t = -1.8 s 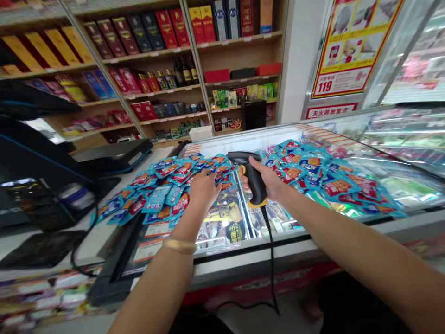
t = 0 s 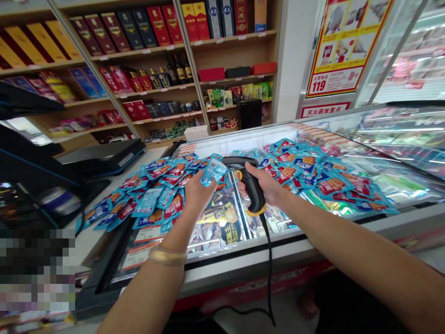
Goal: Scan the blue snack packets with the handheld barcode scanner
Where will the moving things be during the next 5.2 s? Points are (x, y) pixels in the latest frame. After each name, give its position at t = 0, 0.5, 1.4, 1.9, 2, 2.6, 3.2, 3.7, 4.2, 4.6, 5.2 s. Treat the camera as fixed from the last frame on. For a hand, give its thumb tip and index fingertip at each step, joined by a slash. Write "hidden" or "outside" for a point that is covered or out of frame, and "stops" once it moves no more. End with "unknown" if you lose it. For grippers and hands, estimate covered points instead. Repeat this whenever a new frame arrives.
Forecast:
black and yellow barcode scanner: (250, 183) (312, 162) (305, 164) (243, 185) (246, 187) (245, 187) (245, 187) (244, 187) (244, 189) (244, 190) (322, 161)
blue snack packet: (213, 172) (265, 158) hidden hidden hidden hidden hidden hidden hidden hidden hidden
blue snack packet: hidden hidden hidden hidden hidden hidden (172, 180) (190, 170) (206, 177) (206, 177) (278, 150)
left hand: (214, 180)/(214, 180) (262, 162)/(268, 153) (240, 170)/(235, 154) (200, 183)/(194, 172) (198, 183)/(188, 170) (188, 179)/(175, 174) (181, 180)/(175, 180) (182, 170)/(177, 169) (208, 182)/(201, 177) (208, 182)/(201, 178) (269, 160)/(277, 150)
right hand: (243, 161)/(241, 180) (313, 141)/(305, 159) (307, 139)/(296, 157) (236, 164)/(234, 181) (239, 167)/(236, 183) (238, 168)/(235, 184) (238, 168)/(235, 184) (238, 167)/(236, 184) (236, 168)/(236, 185) (236, 169)/(234, 186) (323, 139)/(311, 156)

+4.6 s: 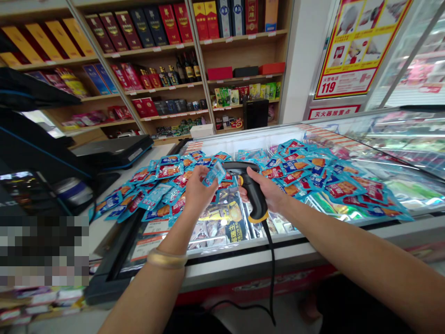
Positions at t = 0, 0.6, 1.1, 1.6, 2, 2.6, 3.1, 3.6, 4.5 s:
black and yellow barcode scanner: (252, 187) (333, 162) (356, 165) (272, 169) (255, 182) (256, 183) (256, 183) (256, 186) (353, 164)
blue snack packet: (214, 173) (287, 149) hidden hidden hidden hidden hidden hidden hidden
blue snack packet: hidden hidden hidden hidden (189, 175) (183, 157) (218, 173) (219, 173) hidden
left hand: (215, 179)/(209, 174) (277, 160)/(285, 149) (307, 168)/(298, 153) (212, 170)/(208, 158) (197, 177)/(190, 177) (179, 163)/(183, 161) (222, 178)/(221, 175) (222, 179)/(221, 174) (307, 176)/(293, 158)
right hand: (245, 167)/(242, 183) (336, 139)/(322, 157) (360, 142)/(344, 158) (267, 146)/(263, 164) (249, 162)/(247, 178) (251, 163)/(248, 178) (251, 162)/(246, 178) (249, 165)/(242, 180) (358, 140)/(340, 156)

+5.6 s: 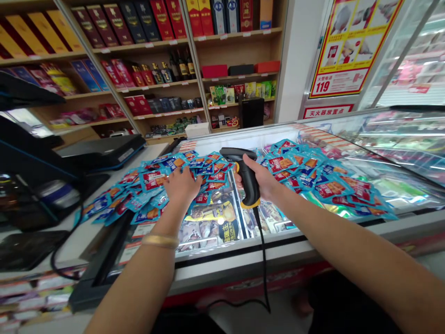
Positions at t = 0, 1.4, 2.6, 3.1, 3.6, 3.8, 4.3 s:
black and yellow barcode scanner: (247, 174) (250, 186) (312, 161) (338, 162) (277, 163) (247, 174) (249, 182)
blue snack packet: hidden (214, 176) (261, 153) hidden hidden hidden hidden
left hand: (198, 175)/(188, 169) (213, 178)/(214, 170) (257, 157)/(262, 146) (295, 173)/(287, 154) (215, 164)/(207, 150) (203, 178)/(191, 166) (191, 182)/(192, 175)
right hand: (241, 153)/(237, 169) (241, 164)/(238, 182) (314, 138)/(303, 154) (344, 140)/(328, 156) (277, 137)/(266, 155) (242, 151)/(237, 167) (243, 160)/(239, 178)

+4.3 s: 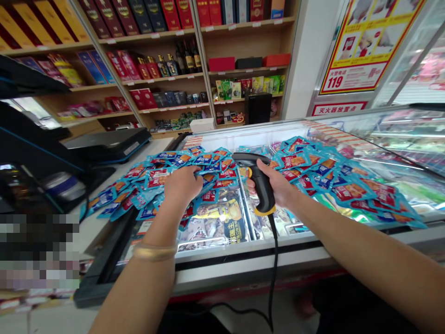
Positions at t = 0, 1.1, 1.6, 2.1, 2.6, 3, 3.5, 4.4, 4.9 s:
black and yellow barcode scanner: (260, 181) (259, 185) (261, 180) (354, 161) (359, 160) (347, 153) (249, 180) (255, 182) (254, 184)
blue snack packet: (197, 173) (219, 170) (218, 164) (291, 150) hidden hidden hidden hidden hidden
left hand: (198, 178)/(199, 171) (219, 178)/(217, 172) (217, 173)/(213, 165) (283, 154)/(289, 144) (315, 171)/(303, 151) (270, 158)/(260, 136) (213, 182)/(203, 167) (206, 189)/(206, 180) (200, 166)/(203, 167)
right hand: (254, 157)/(250, 176) (252, 160)/(250, 180) (256, 156)/(253, 175) (360, 135)/(340, 153) (364, 135)/(347, 152) (354, 126)/(335, 145) (241, 158)/(240, 175) (249, 160)/(247, 180) (248, 160)/(245, 178)

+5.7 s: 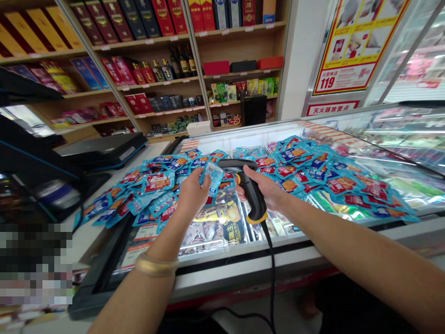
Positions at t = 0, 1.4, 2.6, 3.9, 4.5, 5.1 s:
black and yellow barcode scanner: (250, 187) (363, 153) (261, 174) (262, 175) (262, 176) (293, 153)
blue snack packet: hidden hidden (225, 167) (222, 169) (222, 166) (260, 150)
left hand: (208, 175)/(209, 175) (288, 166)/(286, 148) (225, 179)/(226, 173) (220, 168)/(217, 175) (220, 169)/(221, 180) (253, 162)/(259, 148)
right hand: (241, 164)/(240, 183) (375, 125)/(352, 145) (256, 153)/(252, 170) (256, 152)/(253, 171) (255, 153)/(251, 171) (297, 126)/(283, 146)

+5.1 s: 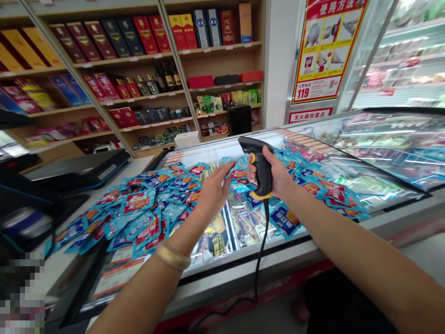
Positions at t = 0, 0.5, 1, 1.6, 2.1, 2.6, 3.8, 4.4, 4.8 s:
black and yellow barcode scanner: (261, 167) (314, 162) (310, 156) (240, 184) (240, 193) (239, 196) (304, 161) (326, 160) (245, 172)
blue snack packet: hidden hidden hidden (199, 194) (186, 184) (198, 189) (259, 160) (274, 173) hidden
right hand: (262, 143)/(253, 161) (318, 143)/(306, 155) (316, 133)/(301, 148) (234, 164)/(230, 179) (231, 173)/(228, 189) (229, 176)/(225, 192) (305, 138)/(293, 154) (331, 138)/(317, 153) (240, 151)/(236, 166)

